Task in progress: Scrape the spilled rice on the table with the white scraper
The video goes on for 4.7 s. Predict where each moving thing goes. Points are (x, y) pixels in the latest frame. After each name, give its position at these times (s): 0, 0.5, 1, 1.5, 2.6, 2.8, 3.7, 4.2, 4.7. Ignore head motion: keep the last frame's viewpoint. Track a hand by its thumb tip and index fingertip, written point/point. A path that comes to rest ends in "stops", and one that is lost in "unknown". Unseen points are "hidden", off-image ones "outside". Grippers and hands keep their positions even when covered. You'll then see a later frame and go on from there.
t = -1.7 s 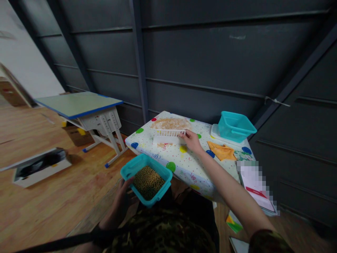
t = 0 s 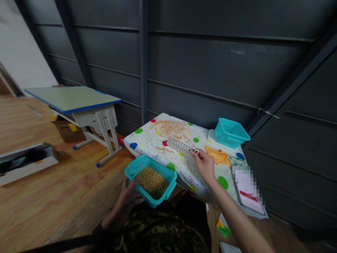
white slotted scraper: (182, 148) (177, 160) (176, 160) (169, 158) (168, 159) (180, 144) (173, 159) (196, 136) (187, 138)
right hand: (190, 149)/(189, 155) (189, 165)/(183, 164) (187, 167)/(180, 165) (181, 166)/(175, 163) (182, 164)/(175, 162) (188, 146)/(185, 149) (184, 161)/(180, 163) (203, 136)/(205, 146) (195, 137)/(198, 147)

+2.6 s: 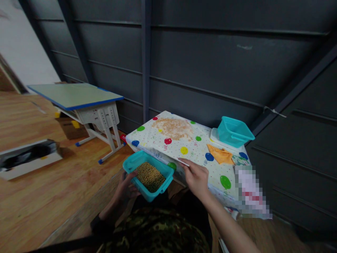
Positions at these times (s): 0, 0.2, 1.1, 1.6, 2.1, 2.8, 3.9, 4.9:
white slotted scraper: (170, 157) (182, 142) (175, 157) (199, 134) (190, 136) (183, 140) (181, 146) (199, 158)
teal plastic tub of grains: (148, 176) (148, 176) (148, 176) (148, 176) (148, 177) (149, 178) (154, 182) (160, 184)
left hand: (137, 171)/(132, 169) (137, 170)/(132, 168) (137, 171)/(132, 170) (137, 172)/(132, 170) (137, 173)/(132, 170) (139, 173)/(134, 172) (143, 176)/(139, 175) (148, 178)/(143, 176)
right hand: (184, 163)/(177, 161) (191, 145)/(188, 148) (187, 160)/(182, 162) (206, 134)/(208, 145) (198, 136)/(200, 146) (193, 141)/(192, 148) (191, 147)/(189, 150) (209, 163)/(206, 165)

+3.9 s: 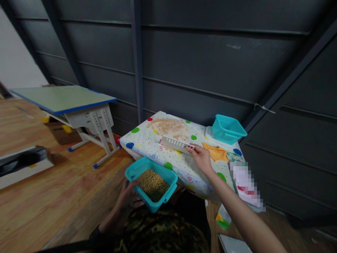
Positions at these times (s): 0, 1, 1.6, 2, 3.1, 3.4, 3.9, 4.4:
white slotted scraper: (176, 145) (194, 157) (181, 162) (181, 163) (180, 156) (173, 160) (172, 153) (165, 165)
right hand: (186, 146)/(185, 149) (204, 162)/(201, 164) (192, 173)/(186, 170) (193, 175)/(187, 173) (189, 168)/(183, 165) (182, 172)/(174, 168) (181, 164)/(175, 161) (177, 172)/(169, 170)

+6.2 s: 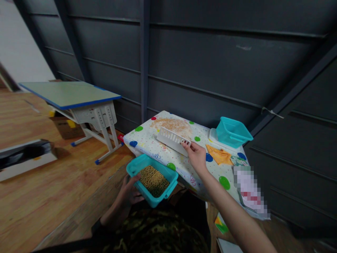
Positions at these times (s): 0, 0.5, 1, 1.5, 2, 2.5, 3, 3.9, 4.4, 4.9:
white slotted scraper: (173, 141) (174, 142) (185, 139) (183, 142) (180, 144) (181, 144) (178, 147) (179, 153) (177, 155) (174, 139)
right hand: (182, 141)/(187, 153) (182, 141)/(186, 150) (193, 137)/(196, 146) (191, 141)/(193, 149) (189, 144)/(190, 149) (189, 143)/(189, 147) (187, 145)/(187, 147) (189, 155)/(193, 168) (187, 157)/(187, 168) (180, 138)/(184, 149)

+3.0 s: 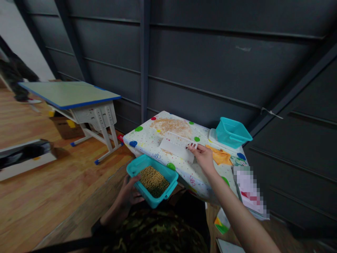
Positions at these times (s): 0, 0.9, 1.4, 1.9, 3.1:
white slotted scraper: (178, 147) (179, 153) (176, 155) (173, 139) (167, 139)
right hand: (187, 146)/(186, 147) (189, 156)/(193, 168) (187, 158)/(187, 169) (180, 138)/(184, 149) (174, 138)/(179, 149)

